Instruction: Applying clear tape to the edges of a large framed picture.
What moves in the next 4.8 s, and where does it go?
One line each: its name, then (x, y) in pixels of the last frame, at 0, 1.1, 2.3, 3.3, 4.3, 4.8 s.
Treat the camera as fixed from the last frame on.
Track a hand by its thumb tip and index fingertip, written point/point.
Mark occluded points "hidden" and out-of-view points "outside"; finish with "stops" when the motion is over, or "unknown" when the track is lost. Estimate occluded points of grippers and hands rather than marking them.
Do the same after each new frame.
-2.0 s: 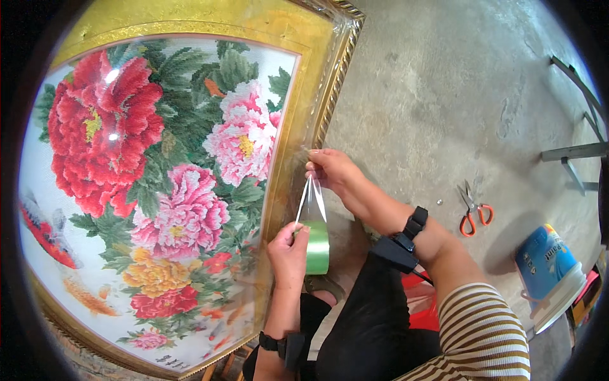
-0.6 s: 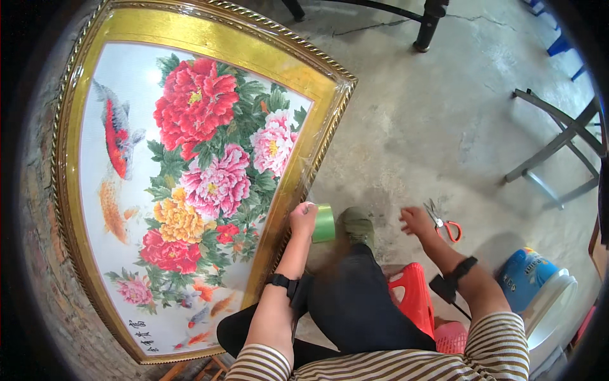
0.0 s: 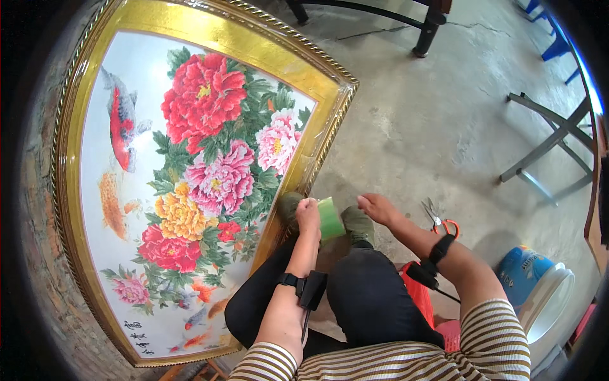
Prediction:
green roll of clear tape: (328, 219) (350, 225) (321, 263) (315, 263) (307, 282) (300, 295)
left hand: (315, 200)/(316, 200) (341, 199)/(342, 197) (317, 255)/(316, 256) (311, 251)/(311, 250) (304, 275)/(303, 275) (298, 289)/(296, 289)
right hand: (356, 200)/(359, 202) (366, 197)/(370, 201) (359, 125)/(358, 114) (357, 136)/(352, 146) (363, 152)/(364, 161) (370, 163)/(369, 164)

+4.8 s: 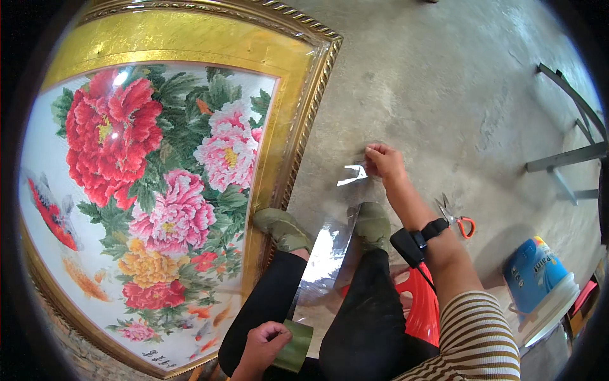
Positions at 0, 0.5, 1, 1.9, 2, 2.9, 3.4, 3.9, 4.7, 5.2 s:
green roll of clear tape: (292, 346) (284, 342) (252, 329) outside outside outside outside outside outside outside
left hand: (290, 335)/(289, 335) (281, 332)/(278, 331) (246, 321)/(244, 320) outside outside outside outside outside outside outside
right hand: (368, 147)/(367, 148) (383, 128)/(382, 130) (381, 109)/(378, 104) (499, 177)/(488, 160) (513, 241)/(501, 206) (422, 358)/(422, 340) (426, 356)/(441, 339) (422, 355)/(424, 344) (439, 375)/(437, 371) outside/(471, 379)

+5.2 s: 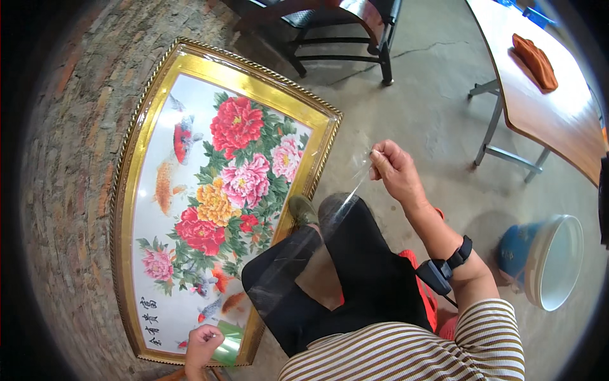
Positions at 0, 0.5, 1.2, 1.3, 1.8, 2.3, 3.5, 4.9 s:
green roll of clear tape: (226, 343) (201, 323) (247, 238) (257, 230) (285, 214) (291, 207) (294, 205) (293, 229)
left hand: (223, 339)/(221, 337) (201, 311)/(198, 309) (252, 244)/(251, 244) (260, 241)/(259, 240) (285, 224)/(285, 224) (289, 218)/(288, 218) stops
right hand: (373, 152)/(373, 159) (354, 120)/(354, 125) (357, 122)/(359, 124) (355, 124)/(357, 125) (346, 119)/(349, 118) (342, 116)/(344, 116) (338, 117)/(342, 116) (332, 131)/(335, 132)

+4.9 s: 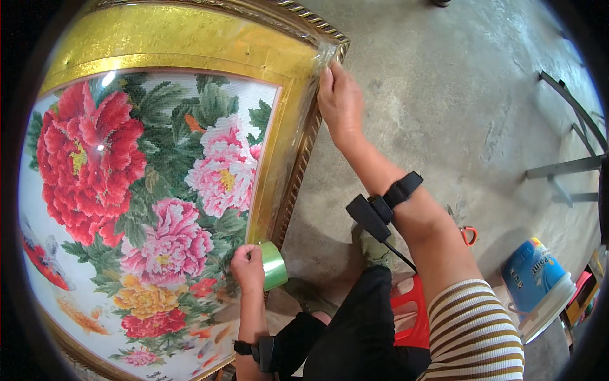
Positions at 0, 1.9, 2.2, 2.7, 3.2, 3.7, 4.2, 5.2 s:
green roll of clear tape: (271, 266) (283, 264) (281, 272) (288, 284) (282, 280) (288, 281) (290, 275) (287, 259)
left hand: (256, 248)/(255, 248) (273, 245)/(272, 245) (271, 251)/(270, 252) (282, 262)/(281, 263) (276, 261)/(275, 262) (281, 263)/(278, 263) (283, 255)/(282, 255) (274, 238)/(272, 240)
right hand: (325, 79)/(329, 77) (297, 118)/(313, 55) (310, 98)/(328, 71) (307, 139)/(302, 149) (310, 142)/(306, 151) (315, 141)/(311, 151) (316, 142)/(312, 152) (304, 149)/(307, 141)

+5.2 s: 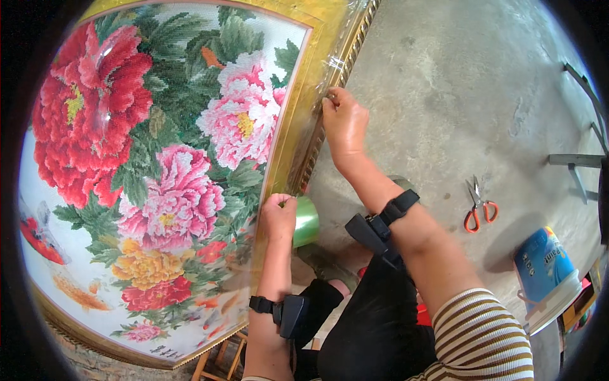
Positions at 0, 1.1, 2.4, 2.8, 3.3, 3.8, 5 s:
large gold-framed peony picture: (147, 190) (147, 190) (147, 190) (147, 190) (147, 190) (147, 190) (150, 205)
left hand: (290, 199)/(288, 201) (297, 193)/(295, 196) (295, 193)/(291, 196) (295, 193)/(292, 195) (295, 193)/(291, 197) (290, 187)/(288, 191) (308, 234)/(295, 227)
right hand: (329, 101)/(332, 93) (372, 100)/(385, 93) (311, 135)/(320, 118) (351, 17)/(348, 21) (304, 175)/(307, 155) (298, 190)/(299, 171) (306, 172)/(312, 170)

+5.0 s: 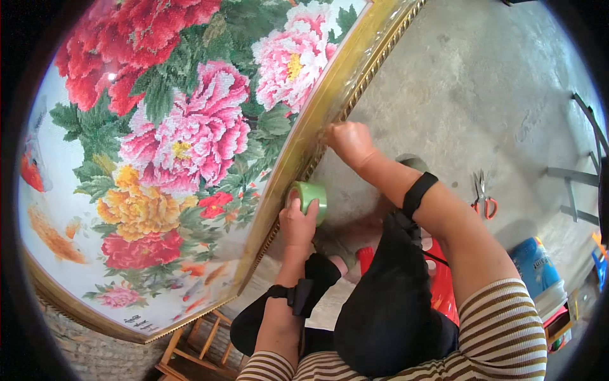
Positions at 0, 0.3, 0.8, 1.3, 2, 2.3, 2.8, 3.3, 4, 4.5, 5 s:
green roll of clear tape: (310, 202) (300, 211) (301, 210) (302, 212) (300, 214) (303, 210) (306, 207) (324, 193) (292, 225) (281, 236) (283, 233)
left hand: (315, 202)/(301, 195) (305, 201)/(291, 210) (305, 194)/(293, 206) (301, 195)/(291, 210) (299, 194)/(288, 211) (303, 192)/(293, 209) (308, 196)/(301, 201) (338, 221)/(330, 209) (304, 235)/(293, 233) (281, 229)/(271, 238) (282, 220)/(274, 233)
right hand: (325, 137)/(331, 137) (322, 137)/(329, 130) (321, 150)/(322, 150) (318, 137)/(321, 134) (323, 153)/(328, 147) (314, 162)/(316, 162) (314, 160)/(319, 160) (310, 167)/(319, 157) (309, 169)/(320, 157) (311, 165)/(322, 155) (311, 184)/(313, 182)

